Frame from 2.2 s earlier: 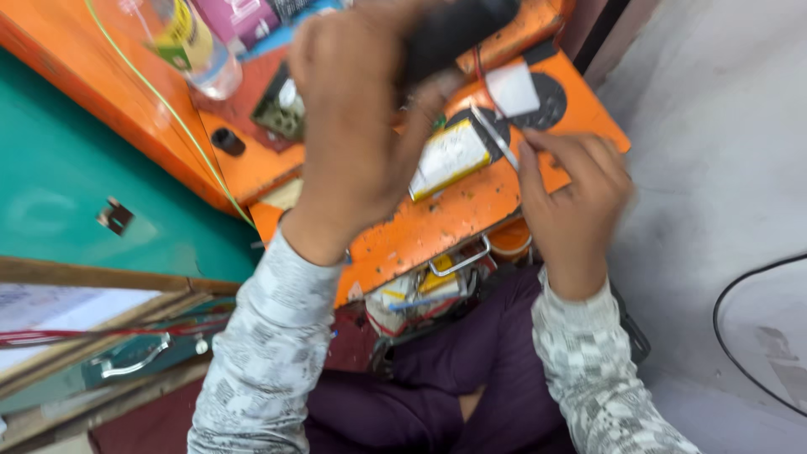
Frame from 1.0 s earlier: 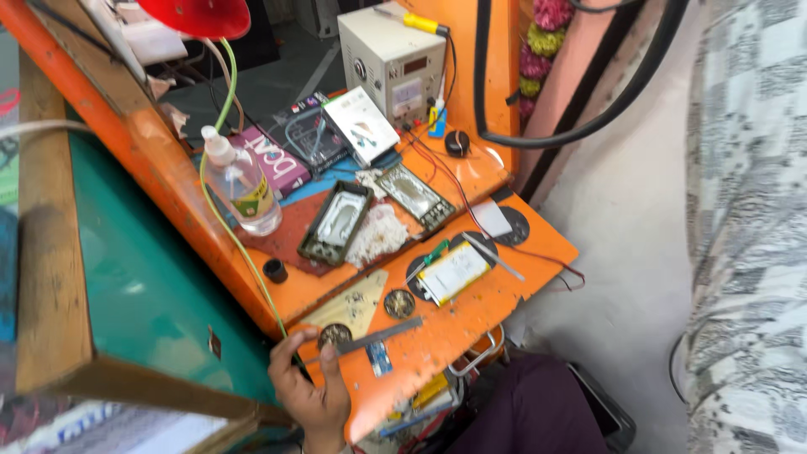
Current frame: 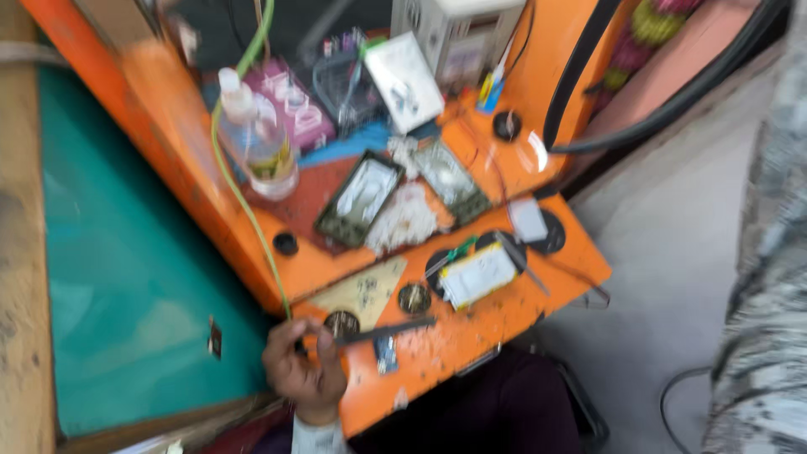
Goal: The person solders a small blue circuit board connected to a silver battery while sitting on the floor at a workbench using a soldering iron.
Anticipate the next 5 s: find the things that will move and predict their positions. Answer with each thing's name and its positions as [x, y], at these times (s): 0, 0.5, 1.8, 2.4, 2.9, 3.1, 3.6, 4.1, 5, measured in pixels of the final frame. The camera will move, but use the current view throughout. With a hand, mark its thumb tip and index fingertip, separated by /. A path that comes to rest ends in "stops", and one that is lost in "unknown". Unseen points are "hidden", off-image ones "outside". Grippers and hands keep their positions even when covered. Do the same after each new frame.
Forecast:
small blue circuit board: [386, 354] [386, 354] [384, 374] [377, 385] [380, 391] [384, 391] [381, 394] [386, 393] [391, 386]
silver battery with yellow edges: [478, 274] [478, 274] [478, 274] [470, 299] [483, 326] [467, 360] [453, 366] stops
left hand: [322, 332]/[298, 325] [359, 388]/[346, 377] [392, 418]/[366, 387] [387, 414]/[367, 371] [375, 415]/[378, 400] [387, 429]/[369, 383] [391, 424]/[371, 362] [399, 420]/[376, 367] [403, 419]/[378, 357]
right hand: [592, 23]/[600, 23] [478, 341]/[482, 341] [469, 349]/[476, 352] [471, 347]/[447, 308] [476, 357]/[457, 324] [472, 389]/[444, 356] [453, 397]/[428, 364] [450, 396]/[430, 362] [431, 397]/[418, 360]

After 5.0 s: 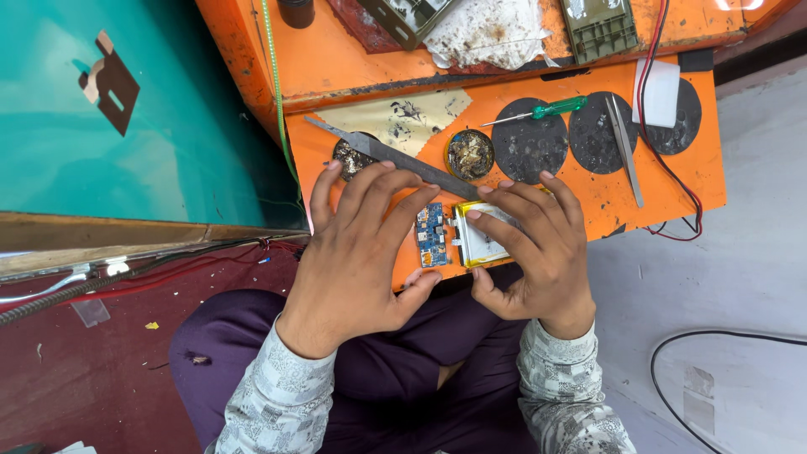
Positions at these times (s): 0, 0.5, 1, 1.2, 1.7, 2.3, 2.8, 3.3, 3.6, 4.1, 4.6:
left hand: [434, 278]/[429, 191] [428, 272]/[412, 199] [434, 274]/[418, 198] [432, 272]/[412, 190] [435, 266]/[417, 191] [433, 276]/[428, 202] [430, 275]/[429, 204] [433, 277]/[431, 200] [434, 277]/[435, 198] [380, 187]/[396, 143] [399, 172]/[416, 147]
right hand: [471, 264]/[475, 215] [484, 263]/[495, 209] [480, 262]/[490, 207] [474, 267]/[490, 197] [453, 266]/[487, 194] [452, 266]/[484, 204] [452, 264]/[454, 224] [439, 278]/[455, 199] [440, 273]/[455, 200] [440, 267]/[460, 198] [445, 259]/[468, 193]

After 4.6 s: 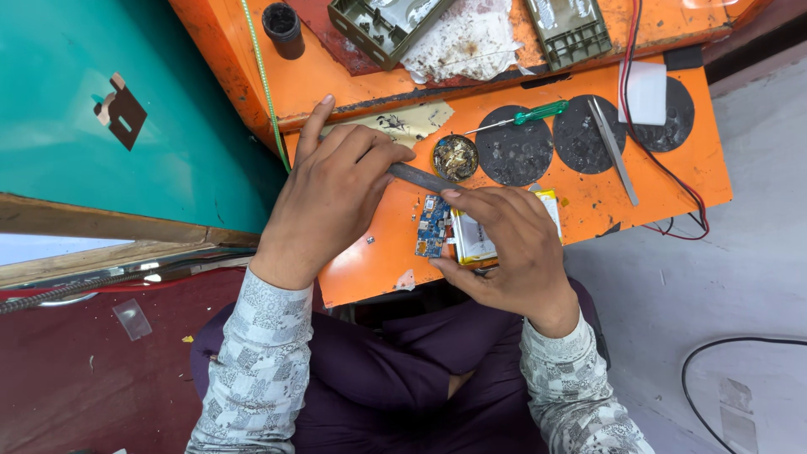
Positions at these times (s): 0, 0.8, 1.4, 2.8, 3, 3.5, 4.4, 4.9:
small blue circuit board: [432, 226] [476, 196] [463, 207] [460, 213] [458, 212] stops
silver battery with yellow edges: [501, 228] [501, 228] [501, 228] [522, 213] [523, 214] [519, 215] stops
flat metal file: [398, 170] [396, 170] [355, 164] stops
left hand: [391, 177]/[405, 153] [380, 170]/[398, 157] [404, 216]/[416, 168] [450, 252]/[463, 186] [447, 251]/[461, 187] [450, 257]/[459, 192] [451, 258]/[453, 180] [451, 258]/[447, 183]
right hand: [437, 258]/[452, 193] [471, 232]/[498, 169] [476, 258]/[511, 180] [495, 245]/[504, 195] [494, 245]/[503, 197] [496, 248]/[497, 198] [486, 269]/[513, 206] [450, 283]/[471, 201]

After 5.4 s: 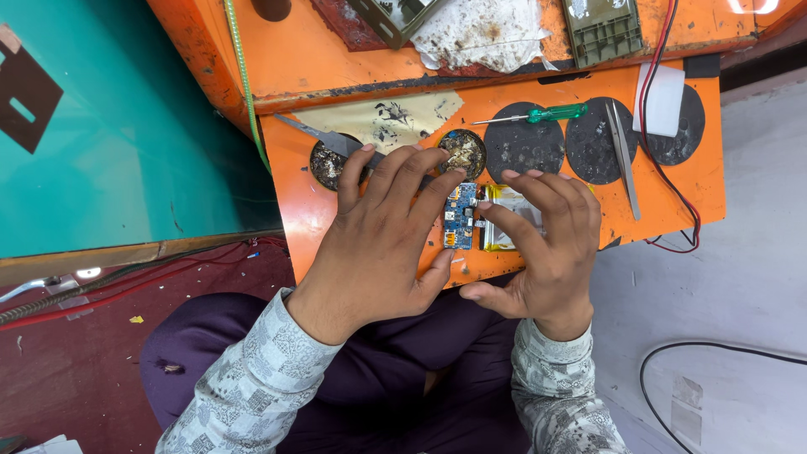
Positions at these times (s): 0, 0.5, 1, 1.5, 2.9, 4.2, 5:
silver battery with yellow edges: [526, 217] [527, 217] [528, 216] [528, 217] [534, 220] [541, 243] [541, 243]
flat metal file: [351, 150] [351, 150] [351, 150] [351, 150] [351, 150] [386, 168] [381, 179]
round yellow flux tin: [335, 163] [335, 163] [335, 163] [335, 163] [335, 163] [335, 163] [328, 189]
left hand: [450, 259]/[454, 173] [450, 257]/[455, 176] [451, 260]/[458, 180] [454, 260]/[451, 174] [453, 262]/[456, 181] [367, 198]/[305, 118] [346, 219]/[323, 156]
right hand: [452, 289]/[487, 206] [455, 283]/[483, 204] [457, 266]/[503, 199] [476, 274]/[519, 212] [462, 267]/[513, 209] [462, 259]/[479, 185] [456, 247]/[482, 182]

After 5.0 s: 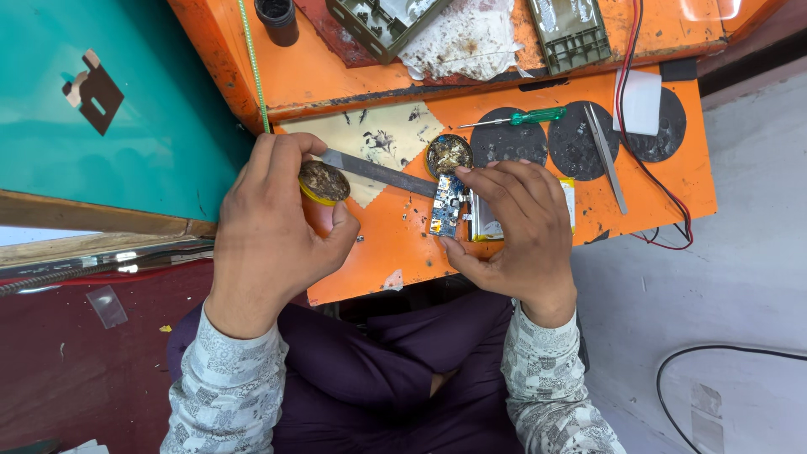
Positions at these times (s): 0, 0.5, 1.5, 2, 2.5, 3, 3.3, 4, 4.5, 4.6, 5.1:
small blue circuit board: [446, 204] [444, 204] [430, 229] stops
silver battery with yellow edges: [517, 209] [517, 209] [517, 209] [517, 209] [503, 226] stops
flat metal file: [369, 170] [377, 175] [333, 172] [361, 189] [382, 189] [370, 193] [368, 196] [370, 199] [354, 198] [355, 199] [362, 196]
round yellow flux tin: [324, 183] [359, 202] [354, 202] [384, 207] stops
left hand: [339, 208]/[316, 149] [365, 232]/[346, 173] [364, 227]/[321, 199] [358, 215]/[354, 178] [376, 234]/[381, 182] [381, 235]/[382, 188] [384, 236]/[383, 187] [396, 239]/[384, 184] [353, 216]/[351, 187] [352, 216]/[351, 186] [361, 214]/[361, 186]
right hand: [446, 237]/[463, 172] [434, 227]/[451, 179] [383, 200]/[387, 171] [470, 251]/[484, 197] [457, 252]/[475, 211] [457, 249]/[474, 212] [456, 250]/[473, 212] [452, 253]/[478, 208] [474, 259]/[484, 205] [475, 259]/[484, 205] [463, 260]/[476, 206]

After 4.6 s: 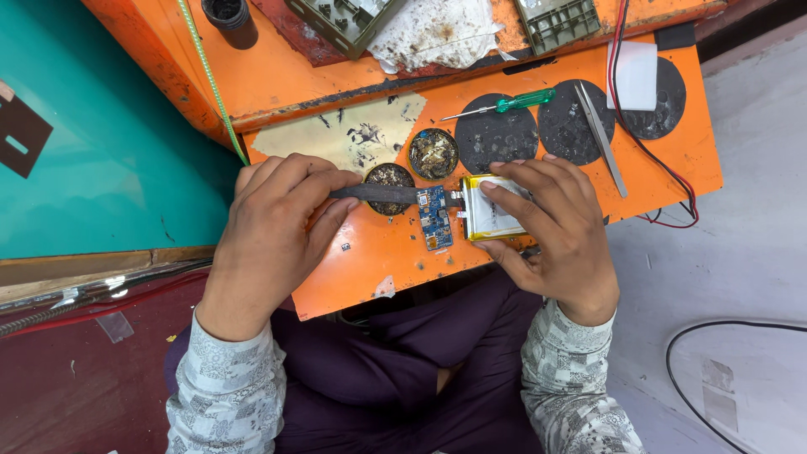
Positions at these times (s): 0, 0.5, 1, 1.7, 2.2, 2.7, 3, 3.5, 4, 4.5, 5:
silver battery with yellow edges: [507, 207] [504, 206] [479, 225] [479, 225] [479, 225] [479, 225] [479, 225] [498, 216] [490, 215] [497, 216] [498, 216]
flat metal file: [357, 192] [363, 189] [383, 197] stops
left hand: [355, 210]/[351, 179] [364, 207]/[361, 179] [423, 265]/[410, 182] [391, 249]/[388, 186] [404, 255]/[402, 201] [388, 246]/[386, 179] [399, 248]/[398, 179] [434, 249]/[428, 180] [432, 246]/[431, 176] stops
right hand: [483, 243]/[488, 188] [471, 245]/[480, 189] [468, 248]/[483, 189] [423, 251]/[421, 177] [424, 251]/[419, 172] [440, 253]/[445, 181] [437, 249]/[439, 180] [444, 223]/[455, 176] [439, 237]/[451, 180] [446, 225]/[458, 181] [440, 225]/[464, 183]

